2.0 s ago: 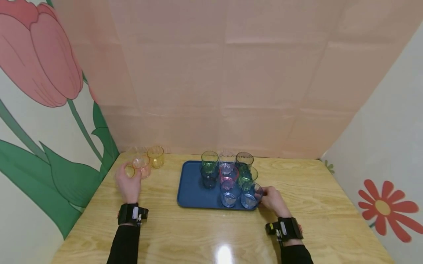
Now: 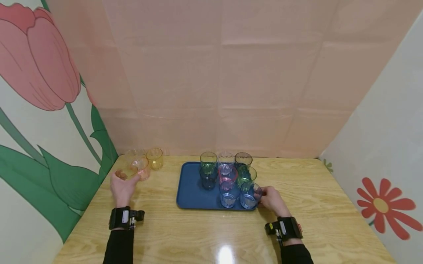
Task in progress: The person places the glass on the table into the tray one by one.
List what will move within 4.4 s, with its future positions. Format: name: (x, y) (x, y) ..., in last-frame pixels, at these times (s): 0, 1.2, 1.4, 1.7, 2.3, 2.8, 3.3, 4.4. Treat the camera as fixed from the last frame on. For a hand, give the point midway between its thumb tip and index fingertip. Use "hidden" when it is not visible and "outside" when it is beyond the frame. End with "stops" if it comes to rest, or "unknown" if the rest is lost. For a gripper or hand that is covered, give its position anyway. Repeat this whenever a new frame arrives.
pale yellow glass: (126, 175) (162, 175) (168, 176) (179, 178) (193, 186) (198, 190) (203, 193) (209, 193)
left hand: (141, 173) (178, 171) (183, 172) (194, 176) (208, 186) (213, 191) (217, 194) (217, 194)

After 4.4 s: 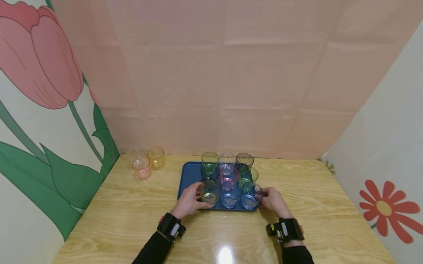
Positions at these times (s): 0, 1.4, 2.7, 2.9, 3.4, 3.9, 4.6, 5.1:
peach pink glass: (142, 168) (142, 168) (141, 164) (141, 164) (139, 164) (153, 163) (178, 165) (190, 164)
left hand: (218, 194) (172, 169) (152, 164) (153, 164) (152, 165) (166, 160) (193, 157) (203, 156)

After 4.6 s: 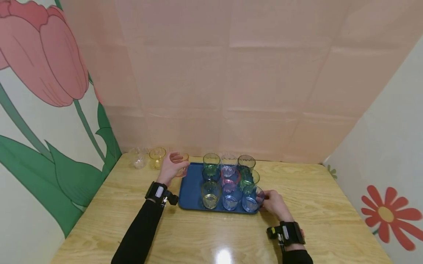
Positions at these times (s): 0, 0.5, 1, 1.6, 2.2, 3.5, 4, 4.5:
peach pink glass: (180, 165) (191, 164) stops
left hand: (195, 158) (205, 157) (209, 161) (205, 163) (205, 163) (174, 160) (167, 157) (168, 156)

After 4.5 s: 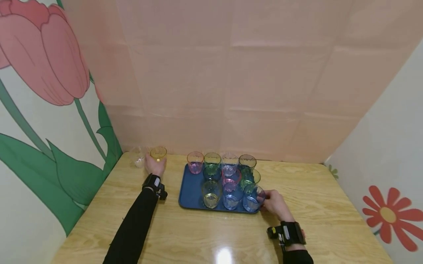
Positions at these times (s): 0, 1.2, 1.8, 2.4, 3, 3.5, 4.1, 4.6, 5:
amber yellow glass: (159, 155) (158, 156) (160, 161) (161, 169) (167, 170) (175, 170) (182, 173) (189, 175) (191, 177)
left hand: (168, 156) (169, 155) (174, 157) (175, 164) (180, 165) (189, 167) (197, 169) (202, 172) (203, 174)

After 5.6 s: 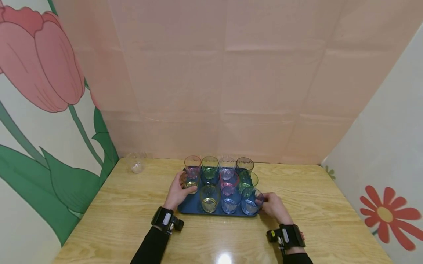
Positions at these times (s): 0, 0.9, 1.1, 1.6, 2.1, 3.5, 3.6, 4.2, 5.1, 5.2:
left hand: (201, 179) (201, 178) (201, 178) (195, 180) (176, 174) (143, 160) (144, 160) stops

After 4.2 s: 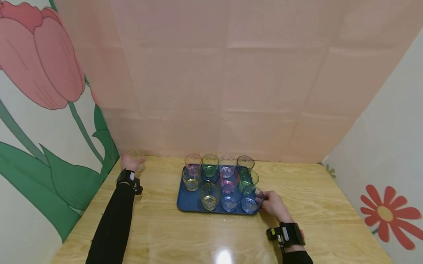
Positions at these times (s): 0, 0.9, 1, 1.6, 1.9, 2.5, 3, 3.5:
clear colorless glass: (135, 158) (132, 158) (133, 159) (144, 173) (154, 175) (166, 180) (174, 185) (184, 194)
left hand: (148, 156) (146, 155) (147, 157) (162, 169) (169, 171) (182, 175) (190, 180) (200, 191)

